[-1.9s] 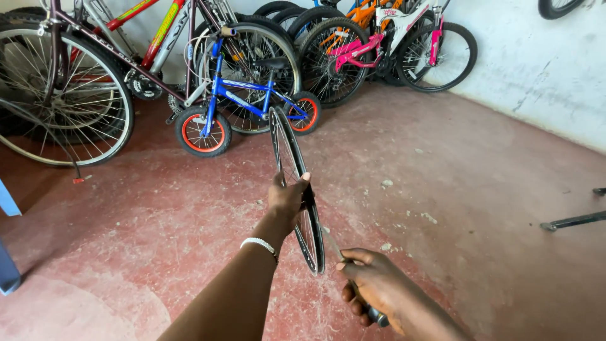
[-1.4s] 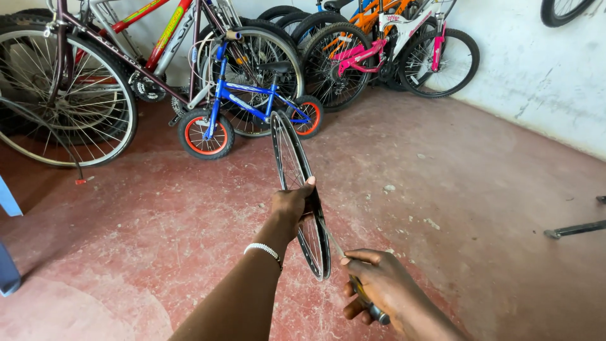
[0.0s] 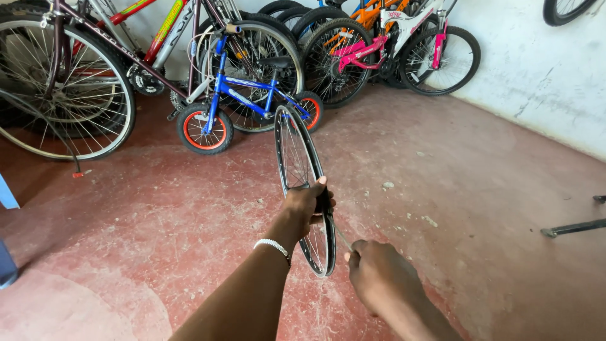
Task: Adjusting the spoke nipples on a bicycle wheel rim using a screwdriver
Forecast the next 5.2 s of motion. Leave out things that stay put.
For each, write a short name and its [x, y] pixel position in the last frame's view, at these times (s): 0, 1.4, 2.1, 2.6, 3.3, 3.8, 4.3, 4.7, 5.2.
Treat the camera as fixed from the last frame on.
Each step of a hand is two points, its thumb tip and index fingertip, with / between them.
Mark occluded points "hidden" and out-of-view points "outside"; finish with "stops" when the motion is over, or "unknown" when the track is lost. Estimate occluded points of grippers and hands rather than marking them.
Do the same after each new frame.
screwdriver with black and yellow handle: [356, 256] [356, 255] [357, 253] [361, 245] [357, 251] [360, 257] [358, 257] [355, 255] [358, 266]
right hand: [358, 257]/[355, 273] [354, 242]/[353, 252] [357, 257]/[367, 272] [368, 253]/[373, 253] [356, 257]/[362, 273] [353, 262]/[366, 276] [354, 236]/[350, 254] [352, 260]/[351, 276] [346, 260]/[351, 266]

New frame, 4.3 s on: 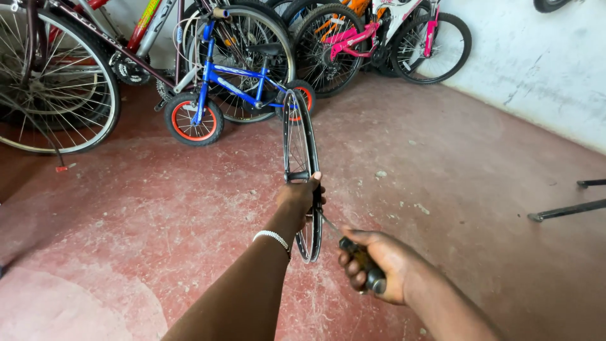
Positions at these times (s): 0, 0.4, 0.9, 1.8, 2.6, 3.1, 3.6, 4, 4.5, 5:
black spoked bicycle wheel without tire: [302, 175] [302, 176] [301, 175] [305, 178] [303, 178] [305, 177] [296, 176] [294, 174] [298, 176] [289, 177]
screwdriver with black and yellow handle: [351, 249] [348, 247] [352, 258] [357, 252] [344, 252] [351, 249] [347, 253] [339, 248] [350, 252] [352, 243]
right hand: [347, 229]/[344, 247] [346, 253]/[344, 268] [340, 253]/[344, 258] [363, 271]/[361, 276] [341, 252]/[348, 272] [354, 257]/[368, 268] [342, 232]/[343, 250] [332, 246]/[340, 270] [345, 259]/[356, 274] [353, 228]/[339, 243]

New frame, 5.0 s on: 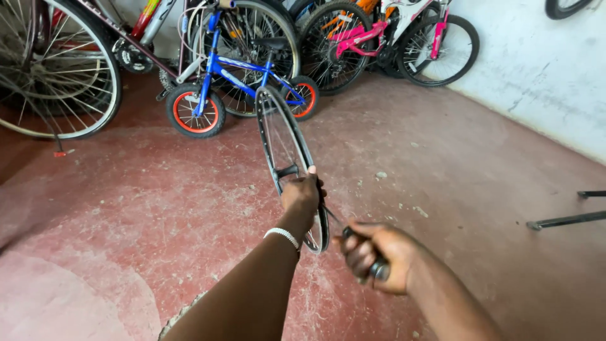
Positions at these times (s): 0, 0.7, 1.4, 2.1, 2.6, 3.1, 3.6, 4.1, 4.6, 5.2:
black spoked bicycle wheel without tire: [293, 170] [295, 172] [296, 172] [296, 172] [299, 178] [287, 175] [298, 176] [301, 177] [304, 177] [308, 177]
screwdriver with black and yellow handle: [354, 239] [354, 261] [353, 262] [352, 263] [351, 264] [355, 238] [368, 242] [374, 242] [369, 257] [376, 255]
left hand: [311, 170]/[320, 187] [305, 158]/[317, 167] [307, 157]/[318, 168] [308, 160]/[317, 168] [320, 161]/[317, 168] [311, 159]/[314, 168] [325, 166]/[324, 175] [330, 168]/[329, 176] [334, 171]/[331, 178] [339, 175]/[335, 179]
right hand: [356, 223]/[341, 238] [347, 258]/[343, 252] [349, 254]/[343, 249] [351, 258]/[339, 251] [350, 251]/[336, 254] [349, 252]/[356, 254] [363, 246]/[375, 251] [371, 247]/[385, 262] [362, 254]/[373, 273] [379, 250]/[379, 272]

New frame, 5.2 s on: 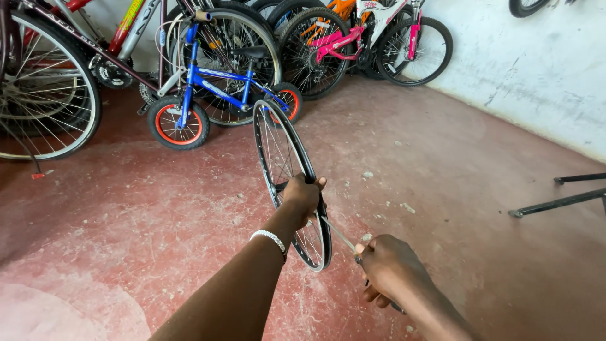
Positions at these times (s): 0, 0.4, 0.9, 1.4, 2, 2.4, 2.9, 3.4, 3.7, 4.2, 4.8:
screwdriver with black and yellow handle: [361, 259] [361, 261] [356, 262] [357, 269] [353, 265] [359, 262] [358, 267] [353, 259] [354, 269] [354, 262] [353, 271]
left hand: [322, 180]/[318, 185] [324, 179]/[320, 185] [324, 179]/[320, 185] [323, 181]/[320, 186] [319, 181]/[316, 185] [321, 181]/[319, 186] [322, 183]/[319, 187] [322, 185]/[318, 191] [320, 184]/[317, 188] [320, 183]/[317, 186] [322, 194]/[319, 196]
right hand: [363, 253]/[365, 275] [352, 259]/[362, 272] [349, 244]/[344, 254] [341, 263]/[355, 267] [341, 244]/[340, 253] [356, 267]/[365, 275] [343, 275]/[359, 280] [353, 261]/[364, 283] [348, 256]/[351, 279] [349, 264]/[359, 288] [353, 276]/[363, 283]

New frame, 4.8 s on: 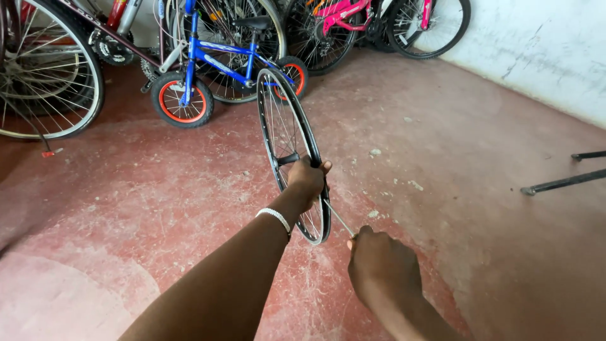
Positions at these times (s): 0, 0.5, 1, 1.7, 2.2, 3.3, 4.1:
screwdriver with black and yellow handle: [356, 241] [356, 250] [356, 246] [365, 233] [358, 241] [356, 231] [347, 228]
left hand: [326, 166]/[323, 169] [332, 164]/[328, 169] [344, 162]/[334, 168] [335, 159]/[330, 168] [330, 161]/[328, 165] [325, 156]/[322, 165] [324, 156]/[322, 164]
right hand: [355, 245]/[365, 252] [340, 243]/[347, 257] [349, 230]/[351, 257] [369, 248]/[375, 254] [354, 224]/[350, 243] [353, 233]/[366, 254] [351, 234]/[362, 248]

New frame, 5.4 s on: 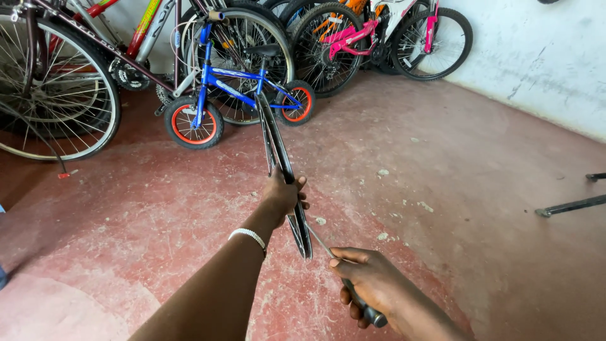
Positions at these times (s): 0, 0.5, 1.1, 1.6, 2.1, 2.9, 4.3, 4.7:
black spoked bicycle wheel without tire: [284, 176] [291, 178] [300, 180] [303, 180] [305, 180] [294, 178] [294, 171] [304, 173]
screwdriver with black and yellow handle: [345, 275] [343, 259] [346, 246] [348, 243] [345, 241] [353, 255] [352, 259] [345, 255]
left hand: [303, 179]/[295, 173] [299, 173]/[291, 166] [314, 172]/[310, 175] [321, 173]/[314, 176] [326, 172]/[322, 174] [321, 175]/[323, 175] [309, 181]/[294, 168] [308, 175]/[306, 173]
right hand: [335, 265]/[330, 256] [333, 261]/[331, 247] [342, 250]/[336, 244] [345, 252]/[342, 243] [341, 248]/[342, 236] [359, 234]/[336, 260] [347, 265]/[341, 253] [341, 269]/[337, 248]

